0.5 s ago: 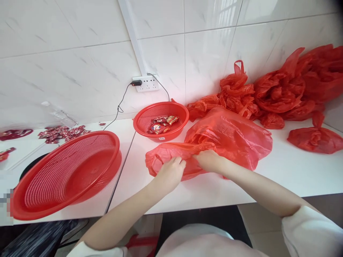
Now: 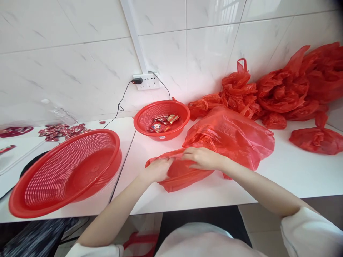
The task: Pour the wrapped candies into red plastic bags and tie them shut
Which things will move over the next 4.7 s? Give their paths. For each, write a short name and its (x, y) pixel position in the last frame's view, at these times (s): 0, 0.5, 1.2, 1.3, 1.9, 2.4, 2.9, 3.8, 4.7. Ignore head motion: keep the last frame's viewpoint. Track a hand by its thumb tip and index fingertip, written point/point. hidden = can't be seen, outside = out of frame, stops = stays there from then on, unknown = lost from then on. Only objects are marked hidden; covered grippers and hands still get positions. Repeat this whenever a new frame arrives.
red plastic colander basket: (162, 120) (162, 120) (160, 118) (163, 116) (169, 108) (178, 107) (159, 104) (167, 108) (160, 106)
small red plastic bag: (180, 171) (176, 164) (177, 155) stops
gold and red candy packet: (173, 119) (173, 119) (173, 119) (173, 119) (173, 119) (187, 120) (184, 133) (183, 150) (183, 150)
colorful red candy packet: (158, 126) (158, 126) (158, 126) (158, 126) (158, 126) (158, 126) (158, 126) hidden (177, 138)
left hand: (168, 174)/(176, 160) (163, 173)/(169, 155) (157, 139)/(162, 137) (159, 141)/(162, 138) (166, 143)/(168, 140) (168, 145)/(170, 141) (159, 142)/(160, 137) (165, 143)/(167, 140) (161, 141)/(165, 138)
right hand: (192, 166)/(182, 161) (192, 172)/(185, 149) (180, 147)/(175, 142) (183, 143)/(178, 138) (187, 129)/(188, 117) (187, 126)/(188, 120) (187, 140)/(185, 136) (173, 138)/(169, 135) (177, 134)/(175, 135)

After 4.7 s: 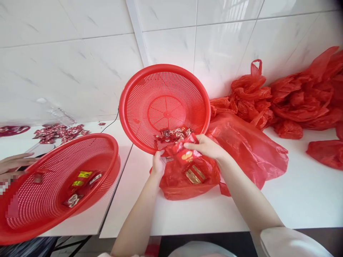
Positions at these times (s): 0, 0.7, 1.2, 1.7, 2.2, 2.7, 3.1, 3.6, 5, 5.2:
red plastic colander basket: (165, 111) (175, 111) (175, 110) (176, 109) (183, 109) (179, 118) (176, 115) (191, 112) (187, 114) (197, 116)
colorful red candy packet: (185, 152) (182, 174) (182, 174) (182, 174) hidden hidden hidden hidden hidden hidden
dark red wrapped candy: hidden (183, 145) (190, 135) (187, 151) (178, 167) (178, 167) (178, 167) hidden hidden hidden
small red wrapped candy: hidden hidden hidden hidden (185, 141) (188, 150) (184, 157) hidden hidden hidden
left hand: (164, 150)/(169, 147) (168, 152)/(172, 147) (168, 151)/(173, 148) (168, 151)/(172, 147) (171, 152)/(174, 149) (169, 151)/(175, 150) (168, 151)/(174, 149) (174, 154)/(177, 148) (173, 153)/(176, 148) (177, 155)/(181, 150)
right hand: (184, 146)/(181, 146) (182, 152)/(178, 144) (186, 141)/(180, 136) (184, 158)/(177, 154) (180, 153)/(182, 138) (186, 157)/(179, 149) (183, 154)/(178, 154) (176, 152)/(174, 137) (178, 148)/(176, 136) (177, 149)/(172, 137)

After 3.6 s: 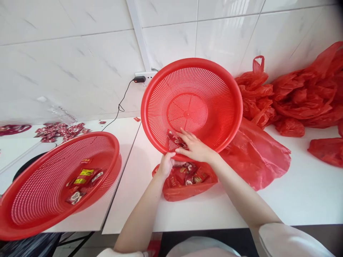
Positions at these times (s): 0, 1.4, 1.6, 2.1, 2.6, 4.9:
red plastic colander basket: (191, 110) (188, 112) (197, 114) (183, 112) (183, 111) (45, 206)
small red and white wrapped candy: hidden (182, 141) (182, 142) (182, 146) (187, 147) hidden
right hand: (177, 150)/(175, 135) (179, 146)/(177, 134) (177, 147)/(173, 135) (182, 148)/(179, 148) (181, 154)/(181, 151) (168, 155)/(164, 143)

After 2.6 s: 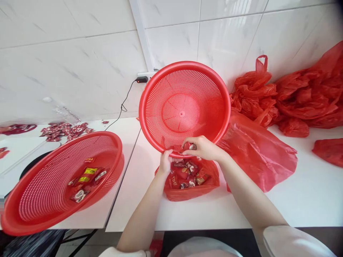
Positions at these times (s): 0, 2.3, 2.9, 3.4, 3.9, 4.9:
red plastic colander basket: (185, 110) (74, 184) (73, 205) (64, 192) stops
red plastic colander basket: (65, 182) hidden (155, 123) stops
right hand: (183, 153)/(184, 150) (170, 154)/(166, 142) (136, 169)/(145, 161) (169, 182)/(164, 182) (220, 154)/(219, 156) (173, 173)/(172, 152)

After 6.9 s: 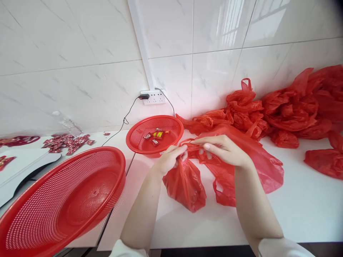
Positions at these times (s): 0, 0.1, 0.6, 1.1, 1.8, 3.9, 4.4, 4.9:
small red plastic bag: (184, 183) (183, 178) (184, 171) (190, 172) (186, 172) outside outside outside
left hand: (189, 145)/(182, 162) (185, 143)/(188, 157) (183, 140)/(182, 146) (192, 148)/(186, 163) (178, 141)/(186, 149) (182, 156)/(181, 157) (186, 160)/(185, 161) (188, 162)/(187, 164)
right hand: (205, 145)/(193, 144) (213, 138)/(202, 134) (221, 150)/(216, 158) (194, 140)/(183, 138) (198, 137)/(199, 144) outside (226, 178)/(216, 182) (211, 154)/(210, 157)

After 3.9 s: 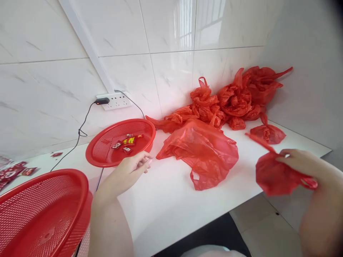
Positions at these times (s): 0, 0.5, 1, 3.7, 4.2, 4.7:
small red plastic bag: (278, 173) (263, 150) stops
small red plastic bag: hidden hidden (174, 149) hidden hidden (149, 146)
left hand: (152, 161)/(153, 161) (157, 164)/(158, 165) (159, 165)/(160, 166) unknown
right hand: (275, 158)/(277, 160) (198, 169)/(191, 175) (184, 151)/(183, 154) unknown

